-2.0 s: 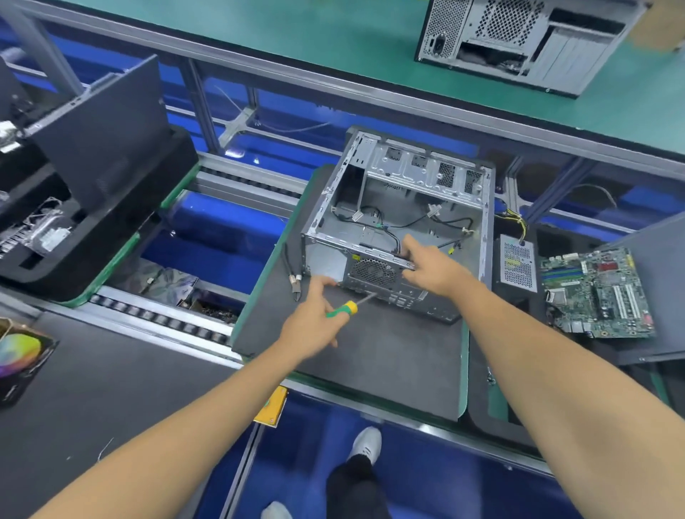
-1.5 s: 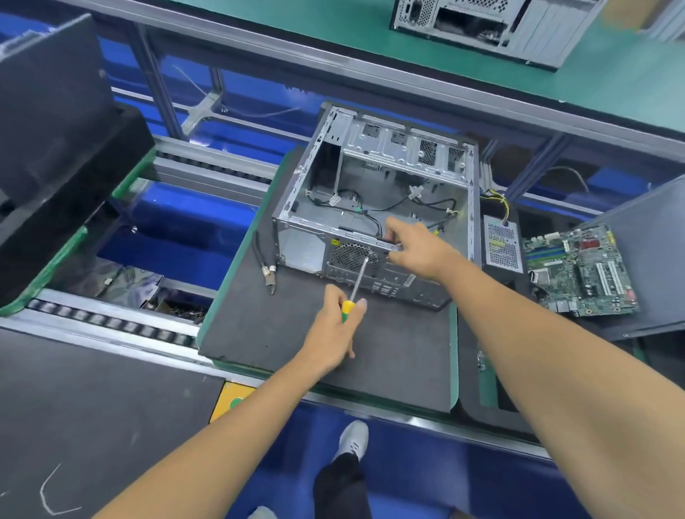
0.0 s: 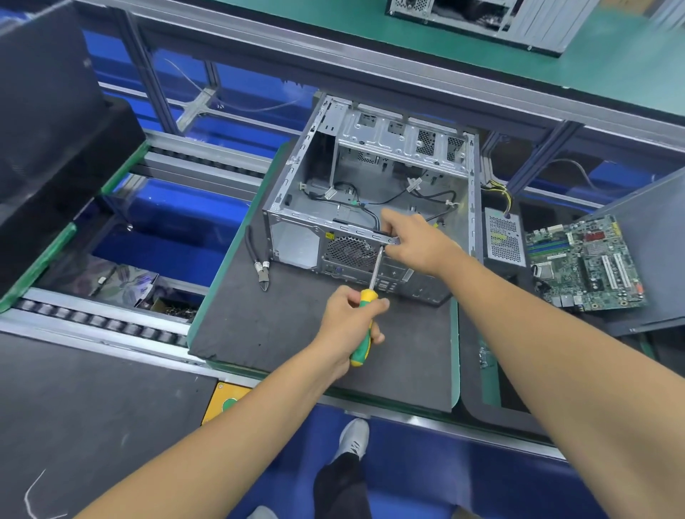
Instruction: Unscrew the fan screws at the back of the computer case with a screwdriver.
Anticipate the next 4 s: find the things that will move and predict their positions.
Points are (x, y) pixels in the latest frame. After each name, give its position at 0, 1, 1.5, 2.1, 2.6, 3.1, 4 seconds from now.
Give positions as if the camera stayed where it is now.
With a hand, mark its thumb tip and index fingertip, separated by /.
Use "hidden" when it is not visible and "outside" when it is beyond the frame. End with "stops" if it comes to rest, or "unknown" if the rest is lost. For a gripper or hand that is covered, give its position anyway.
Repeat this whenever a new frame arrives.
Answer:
left hand: (387, 301)/(362, 304) (394, 285)/(371, 295) (362, 275)/(388, 299) (368, 279)/(382, 305) (382, 281)/(364, 301) (387, 285)/(359, 299) (381, 282)/(379, 304)

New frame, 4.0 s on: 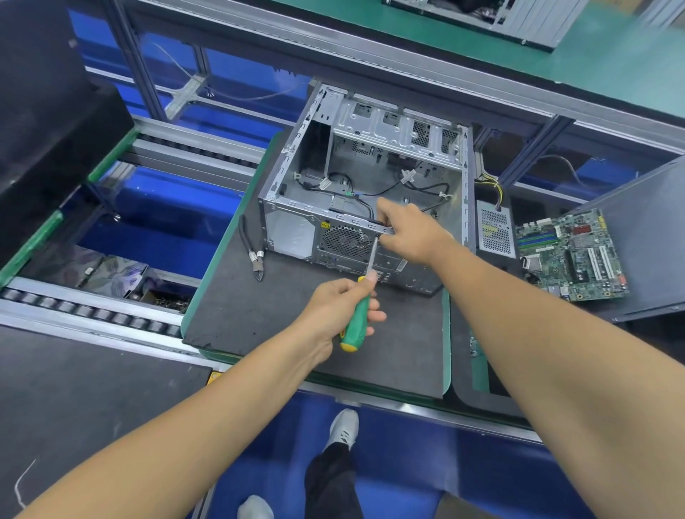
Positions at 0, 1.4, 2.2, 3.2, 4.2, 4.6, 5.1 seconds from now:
green and yellow screwdriver: (363, 291) (363, 292) (357, 295) (352, 300) (311, 276) (346, 273) (347, 310)
left hand: (376, 271)/(373, 294) (360, 266)/(377, 288) (382, 247)/(372, 255) (375, 237)/(376, 247) (326, 275)/(320, 274) (352, 262)/(351, 260) (357, 281)/(362, 282)

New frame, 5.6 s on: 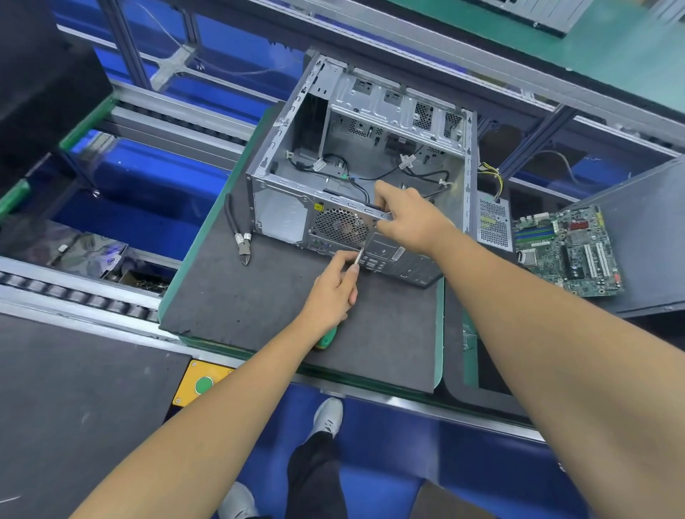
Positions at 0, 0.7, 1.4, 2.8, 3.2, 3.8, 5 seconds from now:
left hand: (356, 263)/(362, 261) (351, 267)/(358, 259) (353, 267)/(359, 257) (358, 294)/(354, 272) (355, 287)/(353, 263) (352, 290)/(334, 302) (362, 294)/(337, 299)

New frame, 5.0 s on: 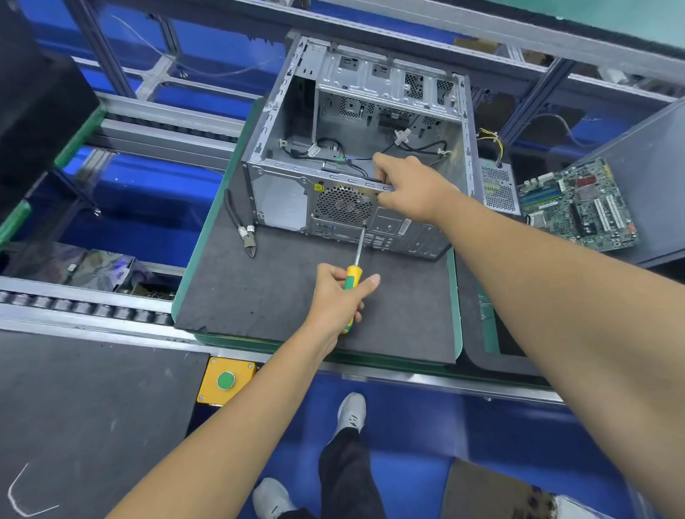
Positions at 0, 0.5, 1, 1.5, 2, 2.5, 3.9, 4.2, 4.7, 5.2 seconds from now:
left hand: (372, 271)/(348, 280) (350, 266)/(364, 285) (362, 269)/(343, 281) (349, 262)/(365, 282) (358, 263)/(341, 274) (351, 260)/(363, 277) (356, 266)/(350, 283) (358, 260)/(363, 276) (359, 265)/(354, 284) (372, 261)/(355, 275)

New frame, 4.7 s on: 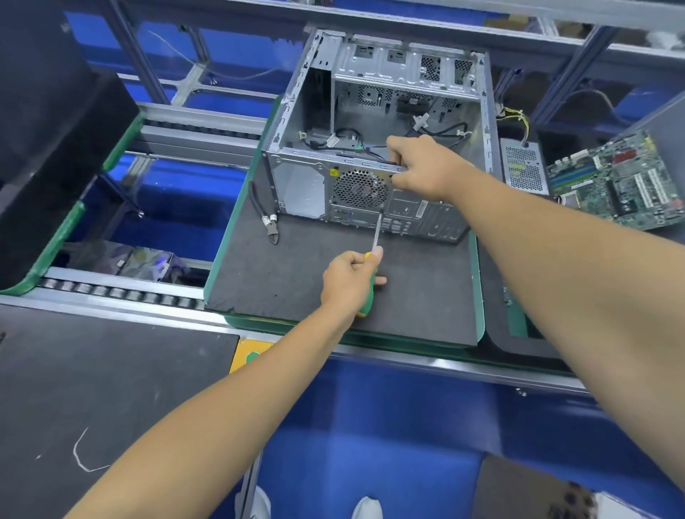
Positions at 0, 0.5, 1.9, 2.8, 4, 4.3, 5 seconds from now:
green and yellow screwdriver: (372, 263) (377, 262) (372, 257) hidden (317, 237) stops
left hand: (376, 249)/(372, 267) (388, 244)/(372, 259) (374, 231)/(373, 235) (360, 231)/(357, 237) (323, 228)/(323, 243) (319, 231)/(323, 249) (320, 238)/(323, 253)

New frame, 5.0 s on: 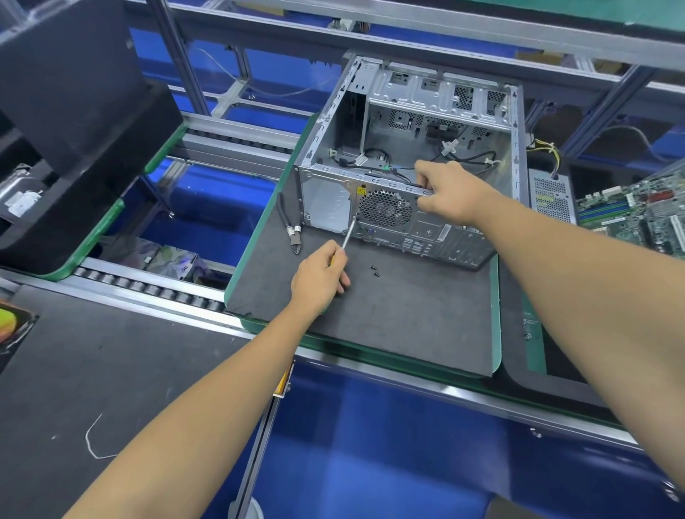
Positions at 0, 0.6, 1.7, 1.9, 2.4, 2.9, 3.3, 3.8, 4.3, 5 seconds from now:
left hand: (341, 252)/(343, 268) (343, 254)/(344, 269) (340, 251)/(349, 264) (339, 250)/(348, 265) (340, 248)/(347, 266) (338, 248)/(347, 266) (338, 248)/(347, 266) (340, 245)/(348, 261) (350, 267)/(329, 252) (338, 247)/(351, 268)

